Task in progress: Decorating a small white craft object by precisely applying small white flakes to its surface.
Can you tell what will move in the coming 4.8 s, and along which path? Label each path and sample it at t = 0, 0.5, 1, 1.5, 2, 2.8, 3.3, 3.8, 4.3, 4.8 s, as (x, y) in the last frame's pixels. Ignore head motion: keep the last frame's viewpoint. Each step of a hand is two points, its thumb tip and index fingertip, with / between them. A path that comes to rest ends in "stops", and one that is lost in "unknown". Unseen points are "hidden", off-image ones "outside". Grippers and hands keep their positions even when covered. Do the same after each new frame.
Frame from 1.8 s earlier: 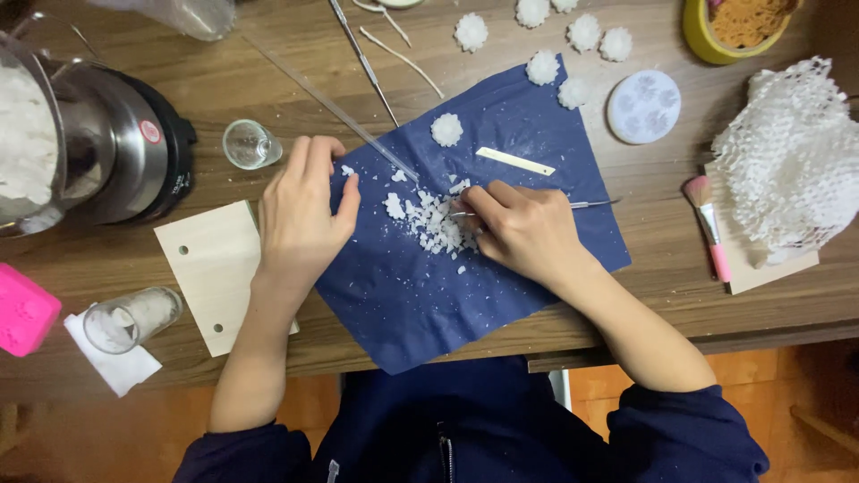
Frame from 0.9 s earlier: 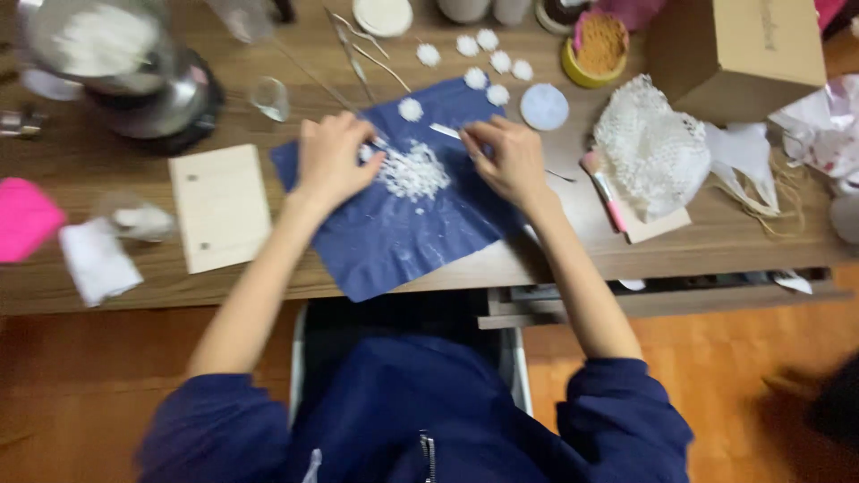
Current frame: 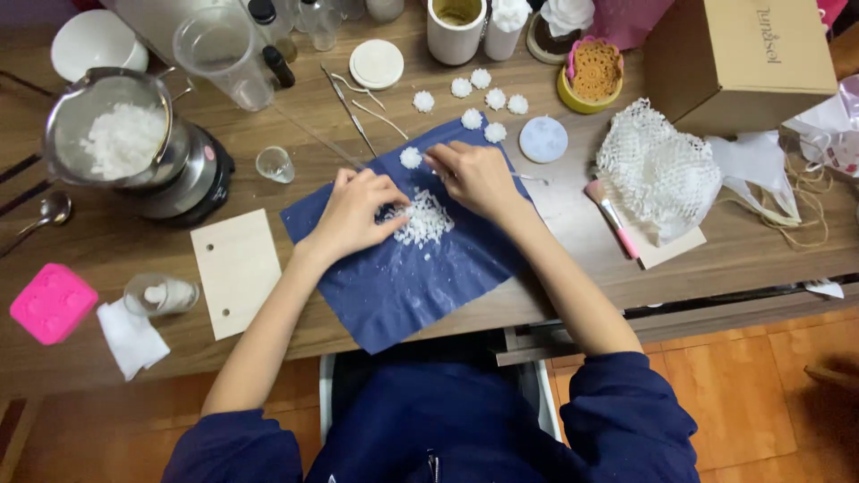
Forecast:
thin metal sculpting tool: (489, 172) (469, 184) (468, 187) (471, 193) (447, 215) (447, 200) (478, 175) (457, 198) (457, 193) (471, 193)
small white wax piece: (392, 212) (382, 188) (387, 188) (394, 190) (393, 204) (392, 199) (397, 201) (393, 202) (388, 202) (366, 197)
left hand: (402, 223)/(403, 208) (400, 196)/(393, 181) (399, 190)/(393, 186) (398, 189)/(394, 193) (396, 199)/(390, 205) (397, 201)/(389, 206) (395, 195)/(390, 204) (404, 207)/(391, 219) (393, 201)/(383, 203) (371, 204)/(360, 190)
right hand: (430, 160)/(432, 158) (428, 189)/(420, 184) (422, 195)/(420, 193) (429, 204)/(417, 193) (426, 226)/(407, 212) (424, 208)/(408, 200) (416, 207)/(433, 200) (413, 209)/(415, 216) (406, 212)/(409, 211) (423, 214)/(436, 212)

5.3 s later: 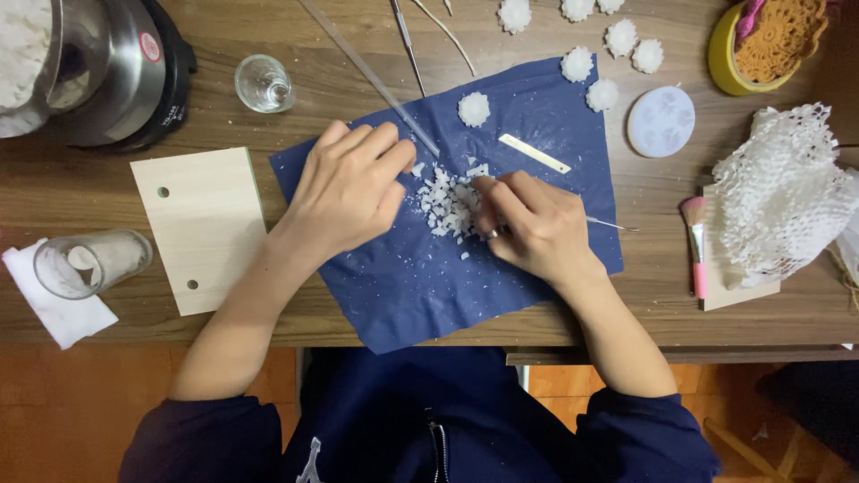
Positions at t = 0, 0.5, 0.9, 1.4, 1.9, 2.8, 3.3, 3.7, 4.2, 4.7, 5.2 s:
thin metal sculpting tool: (550, 212) (534, 205) (538, 210) (513, 215) (493, 249) (480, 260) (465, 261) (466, 260) (517, 244) (552, 189) (549, 194)
small white wax piece: (417, 172) (428, 170) (409, 183) (405, 187) (406, 190) (406, 186) (404, 186) (405, 186) (373, 197) (388, 195) (423, 202)
left hand: (392, 172)/(404, 173) (424, 167)/(420, 171) (402, 180)/(400, 181) (395, 186)/(393, 188) (389, 188)/(391, 194) (389, 184)/(383, 204) (389, 188)/(382, 202) (390, 187)/(387, 206) (392, 201)/(392, 194) (406, 200)/(410, 186) (417, 208)/(441, 187)
right hand: (489, 207)/(481, 194) (499, 202)/(477, 186) (489, 205)/(475, 193) (493, 207)/(469, 189) (470, 234)/(450, 208) (466, 237)/(448, 206) (447, 228)/(438, 208) (449, 229)/(441, 207) (493, 227)/(470, 197) (516, 196)/(512, 164) (515, 187)/(521, 187)

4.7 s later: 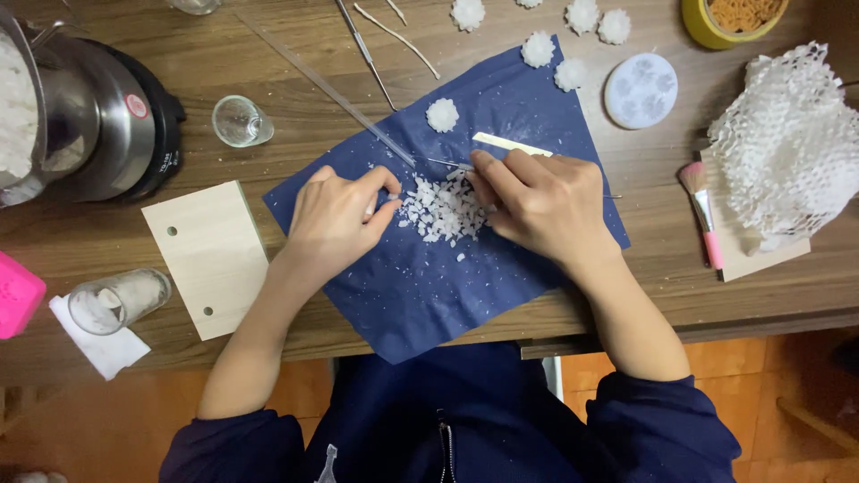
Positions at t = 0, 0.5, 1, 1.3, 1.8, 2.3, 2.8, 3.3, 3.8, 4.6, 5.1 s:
thin metal sculpting tool: (523, 178) (516, 184) (503, 198) (496, 205) (482, 217) (481, 213) (485, 212) (493, 211) (489, 207) (480, 232) (482, 231)
small white wax piece: (372, 207) (397, 209) (403, 195) (401, 199) (406, 208) (403, 203) (406, 203) (408, 204) (403, 190) (411, 199) (402, 199)
left hand: (390, 209)/(392, 195) (392, 215)/(412, 192) (421, 221)/(424, 175) (422, 208)/(428, 182) (434, 214)/(435, 185) (425, 206)/(423, 184) (425, 207)/(420, 196) (423, 205)/(417, 202) (405, 201)/(420, 187) (416, 211)/(413, 215) (398, 203)/(409, 222)
right hand: (490, 190)/(479, 160) (479, 182)/(489, 181) (456, 202)/(483, 198) (457, 207)/(466, 208) (439, 217)/(439, 228) (444, 212)/(443, 222) (443, 211)/(445, 222) (448, 211)/(450, 216) (449, 203)/(447, 205) (450, 217)/(421, 193) (461, 218)/(432, 187)

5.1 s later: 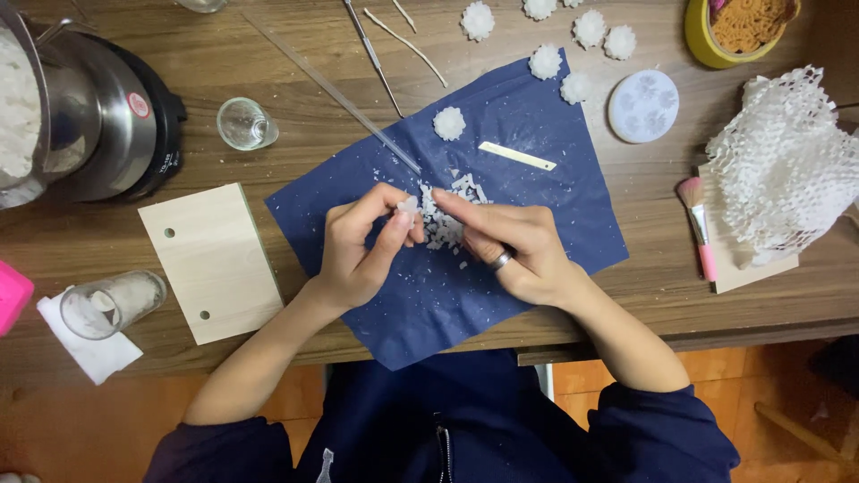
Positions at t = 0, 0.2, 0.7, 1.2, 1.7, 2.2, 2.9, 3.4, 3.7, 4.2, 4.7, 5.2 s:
thin metal sculpting tool: (489, 241) (488, 238) (488, 249) (485, 247) (514, 243) (491, 257) (486, 258) (490, 267) (485, 286) (485, 291) (509, 251) (495, 260)
small white wax piece: (409, 207) (410, 200) (428, 219) (425, 227) (410, 214) (434, 234) (431, 245) (437, 253) (439, 269) (428, 275) (419, 251) (414, 236)
left hand: (406, 211)/(415, 230) (405, 205)/(419, 209) (424, 212)/(428, 214) (414, 216)/(416, 233) (409, 213)/(428, 233) (439, 240)/(430, 237) (416, 230)/(413, 248) (431, 247)/(436, 249) (425, 257)/(428, 263) (412, 303)/(420, 281) (424, 255)/(425, 241) (421, 234)/(411, 225)
right hand: (468, 228)/(440, 196) (464, 227)/(439, 201) (452, 238)/(422, 206) (452, 241)/(428, 218) (478, 236)/(459, 216) (458, 248)/(429, 221) (446, 254)/(423, 238) (447, 258)/(430, 240) (448, 280)/(429, 261) (444, 278)/(425, 264) (471, 239)/(451, 192) (452, 250)/(432, 230)

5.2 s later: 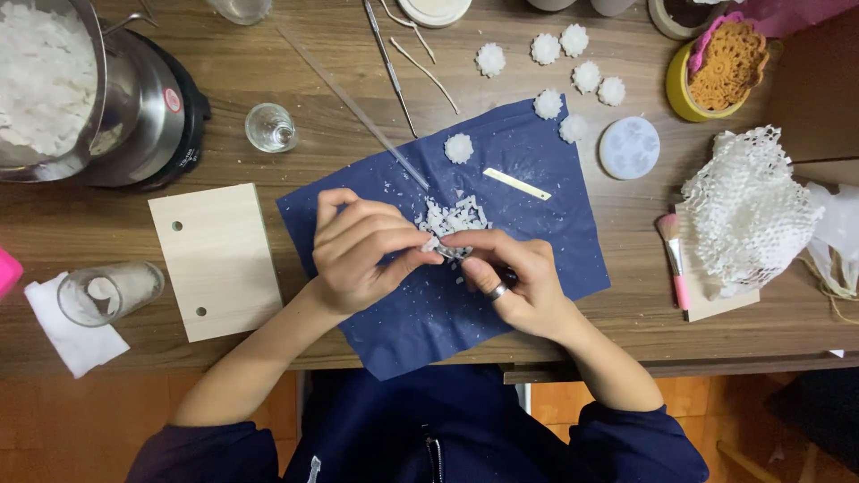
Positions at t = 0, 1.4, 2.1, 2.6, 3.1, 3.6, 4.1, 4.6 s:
thin metal sculpting tool: (502, 272) (511, 265) (507, 270) (509, 270) (508, 268) (503, 270) (505, 281) (487, 284)
small white wax piece: (431, 244) (437, 233) (442, 229) (443, 230) (443, 227) (440, 234) (443, 242) hidden
left hand: (438, 243)/(429, 234) (436, 239)/(434, 237) (439, 224)/(440, 230) (437, 225)/(440, 230) (440, 225)/(442, 226) (442, 233)/(442, 237) (445, 236)/(442, 238) (440, 241)/(443, 245)
right hand: (463, 261)/(445, 242) (478, 262)/(448, 238) (488, 273)/(450, 235) (488, 267)/(451, 235) (483, 257)/(450, 233) (473, 257)/(448, 244) (463, 258)/(450, 208) (460, 261)/(436, 223)

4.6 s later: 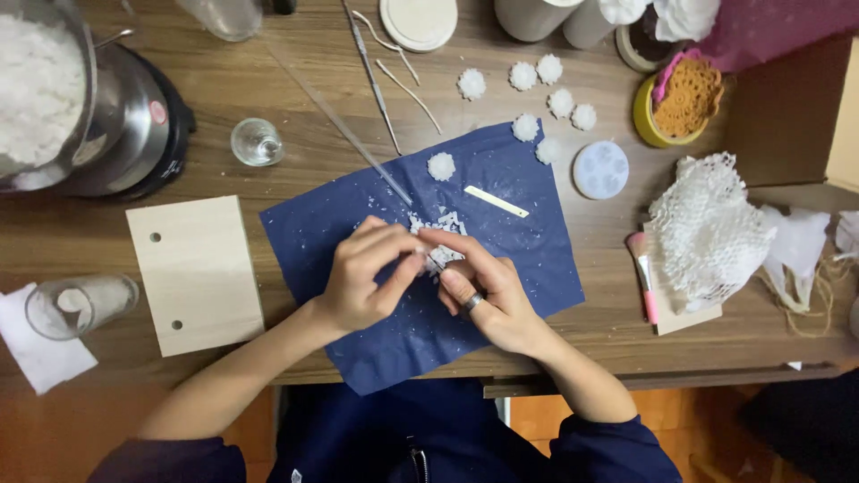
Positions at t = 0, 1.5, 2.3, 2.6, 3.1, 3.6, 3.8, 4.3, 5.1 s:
thin metal sculpting tool: (470, 295) (469, 278) (520, 240) stops
pile of white wax flakes: (440, 239) (440, 239) (440, 239) (440, 239) (431, 243) (433, 240) (429, 239) (423, 265) (366, 252)
left hand: (425, 253)/(428, 256) (394, 227)/(404, 238) (434, 281)/(414, 212) (420, 291)/(412, 208) (417, 273)/(422, 225) (418, 252)/(439, 226) (417, 256)/(433, 223) (437, 233)/(451, 243) (377, 198)/(373, 236)
right hand: (445, 272)/(421, 235) (427, 277)/(403, 261) (492, 224)/(505, 203) (452, 310)/(477, 214) (437, 285)/(453, 222) (434, 262)/(442, 223) (440, 258)/(442, 224) (439, 287)/(433, 258) (489, 245)/(498, 234)

